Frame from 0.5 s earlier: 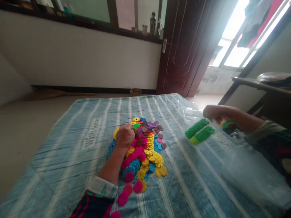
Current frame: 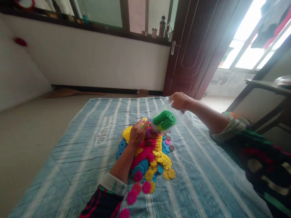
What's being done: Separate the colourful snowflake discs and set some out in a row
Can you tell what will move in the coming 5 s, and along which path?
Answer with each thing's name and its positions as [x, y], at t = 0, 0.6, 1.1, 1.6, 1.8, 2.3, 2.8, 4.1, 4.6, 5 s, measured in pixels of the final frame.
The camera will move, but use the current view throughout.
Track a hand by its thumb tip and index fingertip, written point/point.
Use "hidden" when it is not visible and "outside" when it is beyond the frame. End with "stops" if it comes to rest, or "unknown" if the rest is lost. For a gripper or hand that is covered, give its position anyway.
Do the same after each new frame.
clear plastic container: [165, 117] [152, 121] [184, 110] [225, 138] [225, 142] stops
pile of colourful snowflake discs: [146, 151] [146, 151] [146, 151] [146, 151] [146, 151] [145, 157] [147, 155] [145, 158] [146, 158] [148, 168]
bunch of green snowflake discs: [164, 120] [151, 150] [151, 150] [151, 150] [151, 150] [149, 152] [149, 157] hidden hidden hidden
left hand: [147, 121]/[148, 121] [147, 121]/[142, 118] [147, 128]/[145, 124] [143, 128]/[143, 124] [139, 129]/[138, 126] [146, 135]/[139, 128] [146, 124]/[147, 124] [148, 121]/[147, 123] [147, 146]/[142, 141] [152, 134]/[152, 130]
right hand: [175, 107]/[171, 107] [153, 111]/[151, 109] [196, 100]/[192, 99] [216, 120]/[214, 118] [173, 127]/[175, 124] [149, 129]/[152, 127] [145, 134]/[146, 122] unknown

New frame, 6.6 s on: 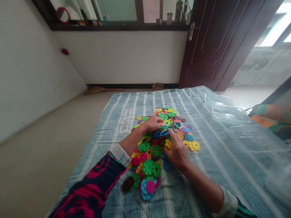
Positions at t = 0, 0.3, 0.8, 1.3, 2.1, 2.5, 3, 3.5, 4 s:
pile of colourful snowflake discs: [157, 145] [159, 147] [157, 146] [159, 145] [154, 142] [152, 142] [150, 145] [153, 146] [149, 146]
right hand: [165, 145]/[167, 128] [164, 126]/[167, 116] [172, 119]/[172, 116] [162, 137]/[161, 131] [170, 124]/[172, 121] [166, 111]/[169, 110] [152, 115]/[153, 117] [168, 130]/[167, 128] [158, 125]/[156, 123]

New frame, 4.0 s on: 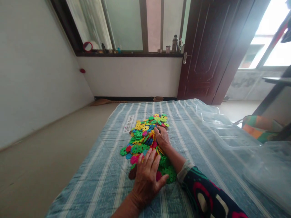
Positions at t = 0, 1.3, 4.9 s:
left hand: [165, 173]/[160, 156] [155, 156]/[155, 147] unknown
right hand: [155, 128]/[155, 127] [165, 137]/[163, 138] [168, 120]/[166, 122]

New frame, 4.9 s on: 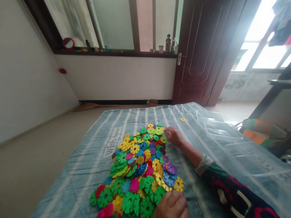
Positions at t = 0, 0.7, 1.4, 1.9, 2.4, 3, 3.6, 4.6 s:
right hand: [165, 132]/[163, 135] [164, 136]/[161, 133] [160, 132]/[161, 128] [160, 137]/[160, 132] [160, 136]/[161, 133] [155, 137]/[155, 133] [146, 142]/[143, 134] [169, 125]/[170, 121]

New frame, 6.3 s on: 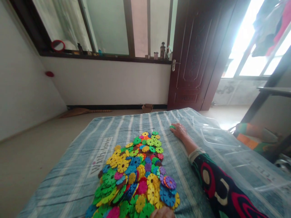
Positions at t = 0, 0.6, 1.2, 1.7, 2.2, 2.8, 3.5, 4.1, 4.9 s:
blue snowflake disc: hidden hidden hidden hidden hidden hidden hidden [147, 151] [168, 129]
right hand: [171, 128]/[171, 125] [173, 129]/[173, 129] [169, 139]/[169, 137] [164, 157]/[162, 157] [165, 160]/[164, 164] [163, 165]/[161, 167] [139, 165]/[135, 162] [148, 152]/[146, 144] [168, 130]/[169, 125]

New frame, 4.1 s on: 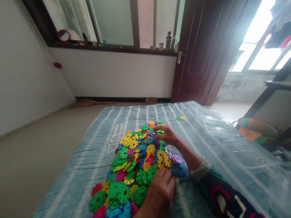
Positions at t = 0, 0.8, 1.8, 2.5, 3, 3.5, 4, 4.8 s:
blue snowflake disc: [154, 133] [171, 119] stops
left hand: [170, 185]/[176, 185] [168, 178]/[173, 182] [168, 178]/[173, 182] [168, 186]/[175, 185] [170, 184]/[175, 185] [171, 184]/[175, 186] [171, 188]/[176, 187] [173, 190]/[177, 189]
right hand: [154, 136]/[152, 129] [171, 120]/[172, 115] [171, 121]/[170, 117] [168, 133]/[166, 134] [168, 135]/[166, 135] [169, 136]/[166, 137] [168, 138]/[166, 139] [158, 148]/[157, 152]

